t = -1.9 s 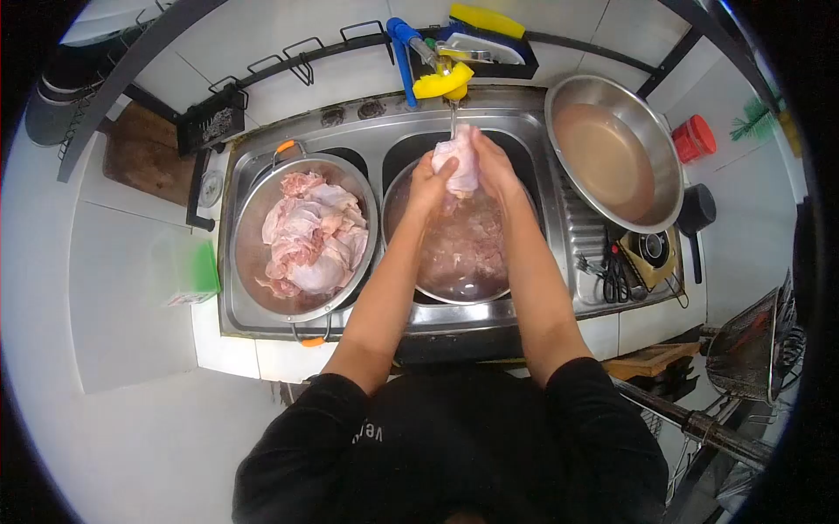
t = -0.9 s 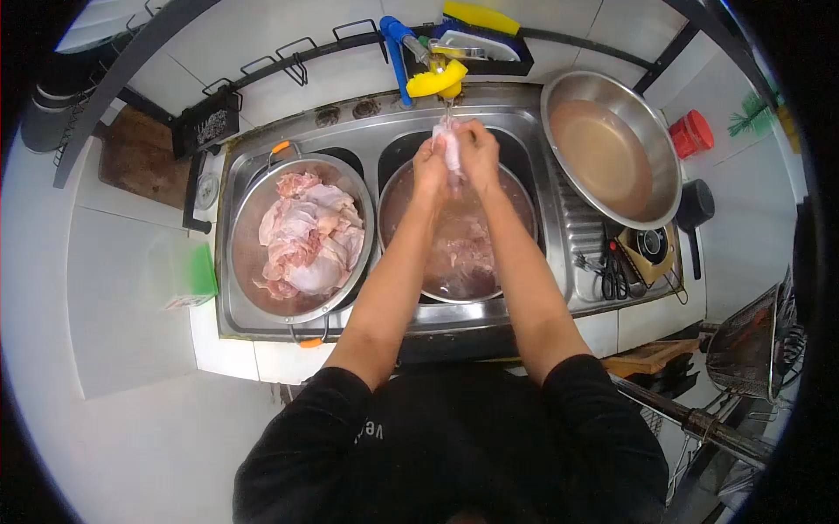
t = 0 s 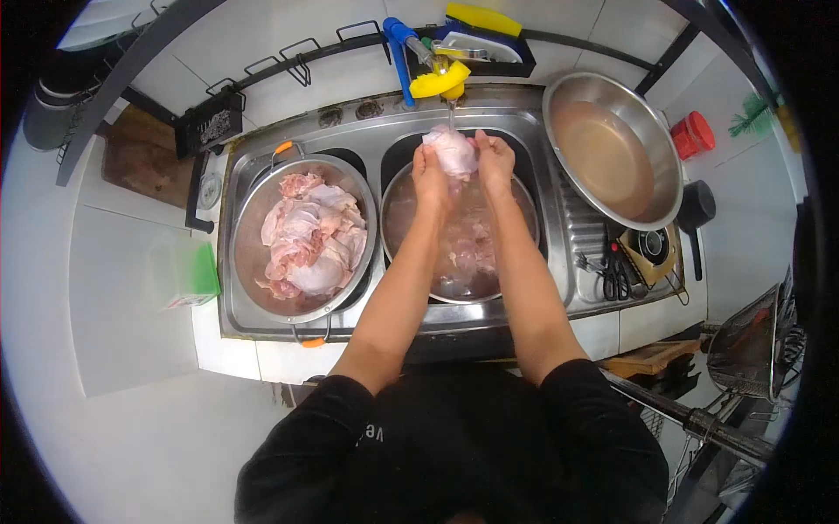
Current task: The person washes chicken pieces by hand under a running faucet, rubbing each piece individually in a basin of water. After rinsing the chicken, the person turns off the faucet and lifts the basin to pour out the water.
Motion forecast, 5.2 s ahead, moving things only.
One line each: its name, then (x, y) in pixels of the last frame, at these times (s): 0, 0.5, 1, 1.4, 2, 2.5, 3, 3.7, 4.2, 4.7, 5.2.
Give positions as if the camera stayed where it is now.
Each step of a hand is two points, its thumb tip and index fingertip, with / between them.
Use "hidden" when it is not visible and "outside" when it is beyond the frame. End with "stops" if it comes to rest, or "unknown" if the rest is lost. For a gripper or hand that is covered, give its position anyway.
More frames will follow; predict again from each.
raw chicken piece: (452, 152) (445, 153) (440, 148) (374, 177) (332, 199) stops
raw chicken piece: hidden hidden hidden hidden hidden (460, 227) (458, 222) (442, 234) (450, 219) stops
left hand: (427, 141)/(439, 137) (446, 143)/(442, 138) (443, 140)/(436, 132) (360, 157)/(354, 151) (386, 206)/(376, 181) (460, 246)/(452, 220) (450, 213)/(453, 207) (436, 211)/(437, 217) (444, 208)/(435, 207) (431, 203)/(439, 208) (429, 201)/(422, 210)
right hand: (478, 129)/(472, 136) (460, 144)/(462, 137) (456, 136)/(461, 138) (466, 189)/(473, 175) (474, 261)/(466, 233) (475, 237)/(467, 214) (470, 209)/(461, 200) (444, 227)/(451, 202) (462, 217)/(460, 205) (456, 196)/(453, 203) (462, 203)/(458, 201)

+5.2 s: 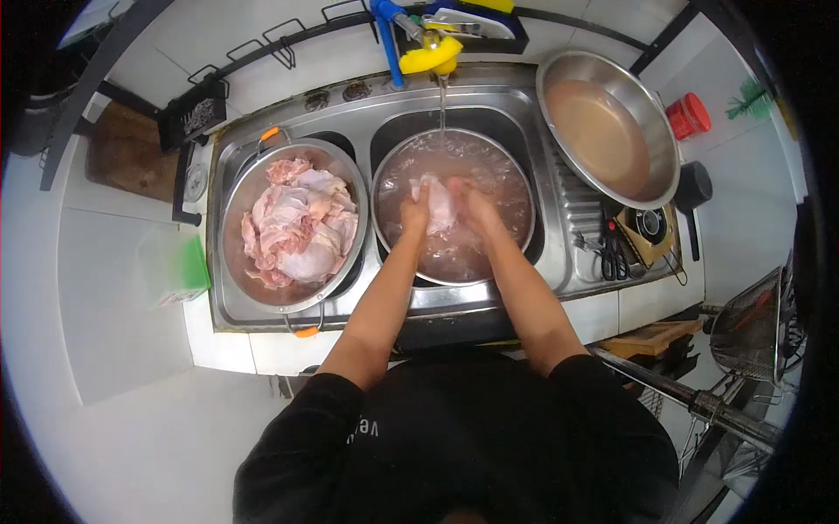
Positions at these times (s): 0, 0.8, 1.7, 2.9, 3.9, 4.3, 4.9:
raw chicken piece: (437, 203) (445, 208) (428, 197) (443, 134) (459, 142) (400, 156) (298, 233)
left hand: (421, 182)/(414, 191) (423, 173)/(438, 186) (416, 179)/(424, 183) (423, 111)/(428, 115) (439, 99)/(443, 121) (403, 118)/(399, 129) (424, 194)/(414, 179)
right hand: (455, 182)/(450, 181) (448, 187)/(449, 184) (419, 194)/(437, 174) (450, 122)/(452, 121) (474, 112)/(462, 127) (464, 229)/(460, 203) (457, 193)/(454, 186)

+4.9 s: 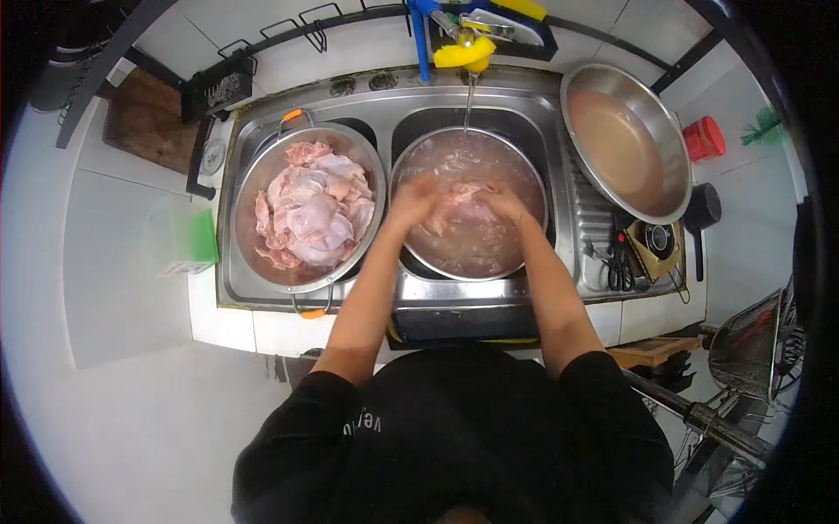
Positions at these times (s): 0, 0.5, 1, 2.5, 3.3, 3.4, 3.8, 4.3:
left hand: (443, 188)/(433, 172) (459, 205)/(457, 198) (455, 188)/(463, 192) (474, 206)/(465, 192) (465, 209)/(465, 199) (465, 211)/(463, 200) (466, 217)/(466, 205) (470, 203)/(464, 197)

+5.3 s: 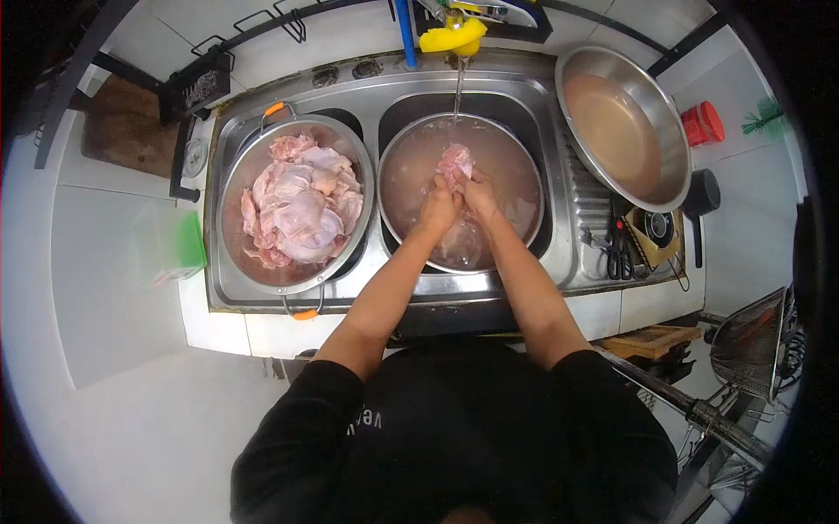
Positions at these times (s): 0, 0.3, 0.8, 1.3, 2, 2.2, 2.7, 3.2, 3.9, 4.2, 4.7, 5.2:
raw chicken piece: (455, 170) (456, 176) (456, 179) (447, 188) (454, 184) (450, 190) (444, 169) (463, 178) (456, 134) (470, 133) (452, 126) (472, 119)
left hand: (457, 188)/(443, 177) (454, 184)/(440, 176) (448, 176)/(442, 168) (428, 177)/(436, 175) (442, 155)/(437, 171) (430, 154)/(431, 168) (430, 165)/(449, 155) (455, 159)/(466, 165) (450, 98)/(455, 113) (452, 95)/(454, 101) (419, 104)/(448, 101) (469, 88)/(461, 89)
right hand: (455, 167)/(449, 167) (463, 164)/(458, 164) (463, 172)/(460, 164) (473, 175)/(479, 157) (461, 166)/(454, 166) (484, 160)/(482, 160) (435, 170)/(456, 151) (487, 129)/(481, 143) (454, 117)/(456, 105) (471, 87)/(473, 101) (475, 92)/(467, 101) (501, 91)/(486, 105)

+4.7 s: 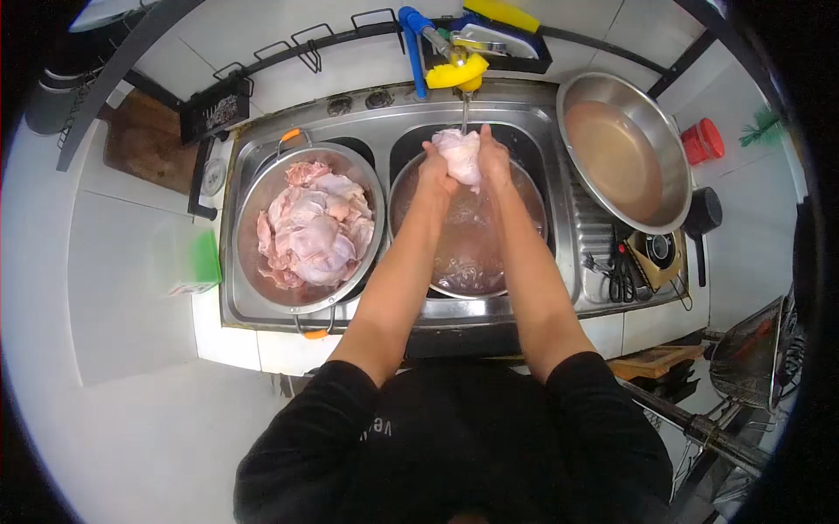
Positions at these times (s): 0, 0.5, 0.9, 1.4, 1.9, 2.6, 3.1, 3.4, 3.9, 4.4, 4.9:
raw chicken piece: (459, 156) (478, 149) (336, 177) (313, 206) (313, 206) hidden hidden hidden hidden hidden hidden
raw chicken piece: hidden hidden hidden (465, 187) (459, 206) (465, 215) (463, 224) (457, 213) (462, 202) (469, 219) (461, 228)
left hand: (428, 135)/(455, 132) (475, 120)/(467, 121) (330, 151)/(316, 155) (447, 178)/(460, 184) (448, 191)/(460, 204) (443, 184)/(455, 192) (438, 193)/(444, 202) (450, 193)/(454, 200) (452, 207)/(456, 211) (456, 197)/(451, 194) (452, 193)/(456, 190)
right hand: (480, 124)/(473, 132) (505, 122)/(491, 136) (479, 214)/(494, 196) (470, 190)/(462, 165) (461, 194)/(475, 172) (478, 182)/(471, 192) (468, 185)/(481, 193) (462, 189)/(456, 190) (500, 186)/(494, 191) (463, 200)/(469, 191) (455, 203)/(462, 191)

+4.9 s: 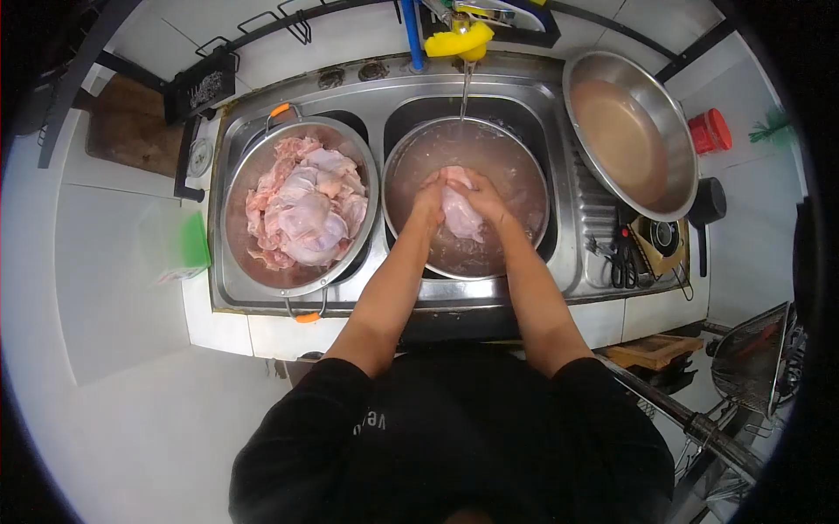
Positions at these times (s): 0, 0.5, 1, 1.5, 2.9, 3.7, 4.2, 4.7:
raw chicken piece: (459, 204) (458, 194) (463, 206) (465, 207) (325, 185) (293, 208) stops
raw chicken piece: hidden hidden hidden hidden hidden (456, 183) (440, 175) (457, 172)
left hand: (450, 168)/(454, 166) (452, 172)/(448, 172) (460, 174)/(461, 173) (456, 175)/(455, 172) (298, 165)/(290, 162) (446, 166)/(445, 165) (441, 173)/(438, 171) (461, 188)/(450, 182)
right hand: (454, 179)/(460, 166) (464, 162)/(471, 167) (466, 174)/(467, 178) (480, 165)/(477, 172) (462, 202)/(468, 190) (460, 176)/(465, 170) (451, 168)/(452, 165) (491, 153)/(473, 156)

